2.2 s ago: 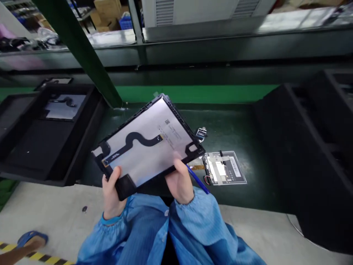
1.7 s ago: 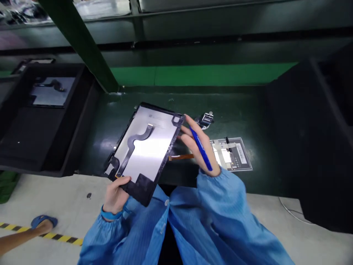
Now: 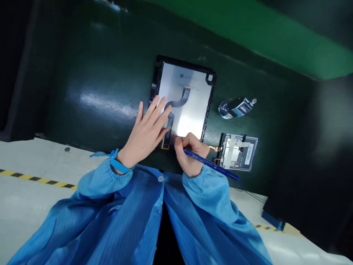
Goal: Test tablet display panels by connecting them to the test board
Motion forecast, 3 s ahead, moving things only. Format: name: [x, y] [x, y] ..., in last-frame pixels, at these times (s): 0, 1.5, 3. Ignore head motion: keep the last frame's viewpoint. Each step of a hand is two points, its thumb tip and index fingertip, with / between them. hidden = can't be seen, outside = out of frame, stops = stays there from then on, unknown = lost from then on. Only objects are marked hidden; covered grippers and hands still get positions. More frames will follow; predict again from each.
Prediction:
tablet display panel: [182, 107] [209, 115] [191, 111]
blue pen: [211, 165] [242, 167] [247, 175]
orange flex cable: [212, 149] [212, 151] [222, 156]
left hand: [165, 127]/[174, 107] [221, 96]/[196, 138] [205, 149]/[204, 154]
right hand: [178, 136]/[187, 152] [213, 152]/[226, 156] [217, 154]/[230, 163]

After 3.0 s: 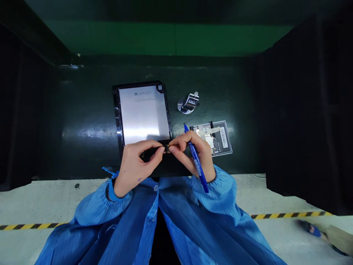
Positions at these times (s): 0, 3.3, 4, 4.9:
tablet display panel: [143, 120] [144, 137] [153, 145] [160, 149]
blue pen: [196, 158] [193, 170] [229, 140] [329, 235]
left hand: [162, 147]/[165, 151] [114, 144]/[122, 144] [118, 152]/[123, 154] [118, 167]/[119, 173]
right hand: [170, 147]/[182, 152] [174, 158]/[174, 141] [203, 117]/[201, 107] [218, 215]/[224, 217]

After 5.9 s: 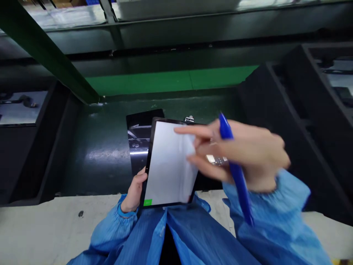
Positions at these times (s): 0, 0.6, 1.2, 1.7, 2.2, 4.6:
tablet display panel: [171, 163] [171, 169] [183, 165] [202, 160] [200, 157] [182, 158]
blue pen: [247, 156] [218, 118] [221, 112] [254, 105] [251, 105] [251, 110]
clear protective film: hidden [122, 140] [134, 123] [143, 115] [142, 118] [183, 171]
left hand: [147, 171]/[154, 171] [140, 168]/[147, 168] [148, 160]/[161, 150] [158, 152]/[163, 145] [157, 152]/[160, 146] [148, 153]/[155, 151]

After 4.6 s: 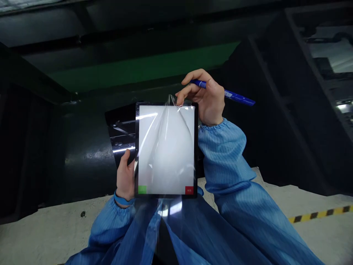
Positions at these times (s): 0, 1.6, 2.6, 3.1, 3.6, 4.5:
tablet display panel: [167, 150] [138, 153] [125, 150] [119, 149] [128, 182] [129, 148]
blue pen: [223, 93] [165, 169] [208, 143] [199, 154] [186, 146] [178, 139]
left hand: [130, 150]/[139, 147] [114, 162]/[123, 158] unknown
right hand: [208, 71]/[185, 82] [155, 156]/[142, 157] [197, 132]/[193, 132] [177, 142]/[176, 135] [159, 139]/[160, 134] [157, 131]/[169, 129]

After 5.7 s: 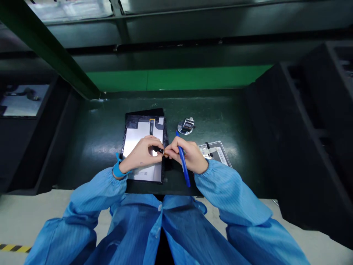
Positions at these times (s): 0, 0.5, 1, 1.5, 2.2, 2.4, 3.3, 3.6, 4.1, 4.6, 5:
tablet display panel: [143, 147] [145, 146] [144, 148] [138, 153] [123, 48] [100, 77] stops
tablet display panel: [145, 113] [145, 113] [145, 113] [145, 113] [145, 113] [145, 113] [135, 141] [132, 150] [147, 150] [145, 149] [147, 145]
blue pen: [183, 160] [184, 159] [195, 144] [195, 136] [194, 136] [193, 137] [204, 166] [203, 164] [190, 162] [192, 165] [193, 167]
orange flex cable: [167, 155] [167, 154] [173, 167] [173, 167] [173, 167] [173, 167] [181, 158] [192, 155] [169, 152] [168, 154] [171, 158]
left hand: [161, 153]/[164, 155] [162, 153]/[159, 156] [132, 137]/[135, 139] [123, 153]/[124, 151] [139, 53]/[138, 57] [144, 75]/[143, 67] unknown
right hand: [165, 150]/[177, 153] [166, 150]/[178, 154] [178, 138]/[183, 134] [188, 130]/[185, 119] [187, 131]/[184, 121] [188, 130]/[184, 119] [182, 166]/[182, 157] [182, 159]/[182, 158] [168, 155]/[170, 161] [167, 155]/[169, 158] [168, 157]/[170, 161]

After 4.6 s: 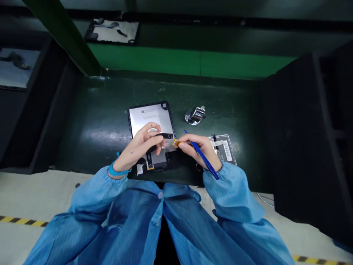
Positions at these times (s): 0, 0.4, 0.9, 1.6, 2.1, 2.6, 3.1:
blue pen: [202, 155] [203, 158] [204, 159] [200, 160] [193, 163] [184, 177] [177, 173]
orange flex cable: [176, 143] [179, 147] [178, 147] [176, 151] [176, 154] [180, 148] [185, 153]
left hand: [165, 136]/[164, 134] [173, 144]/[172, 150] [175, 146]/[171, 151] [173, 151]/[174, 157] [172, 153]/[173, 159] [134, 164]/[131, 164] [137, 163]/[134, 167]
right hand: [176, 144]/[176, 147] [177, 145]/[177, 150] [178, 146]/[178, 151] [176, 149]/[176, 154] [175, 153]/[177, 158] [153, 160]/[164, 166] [154, 158]/[163, 168]

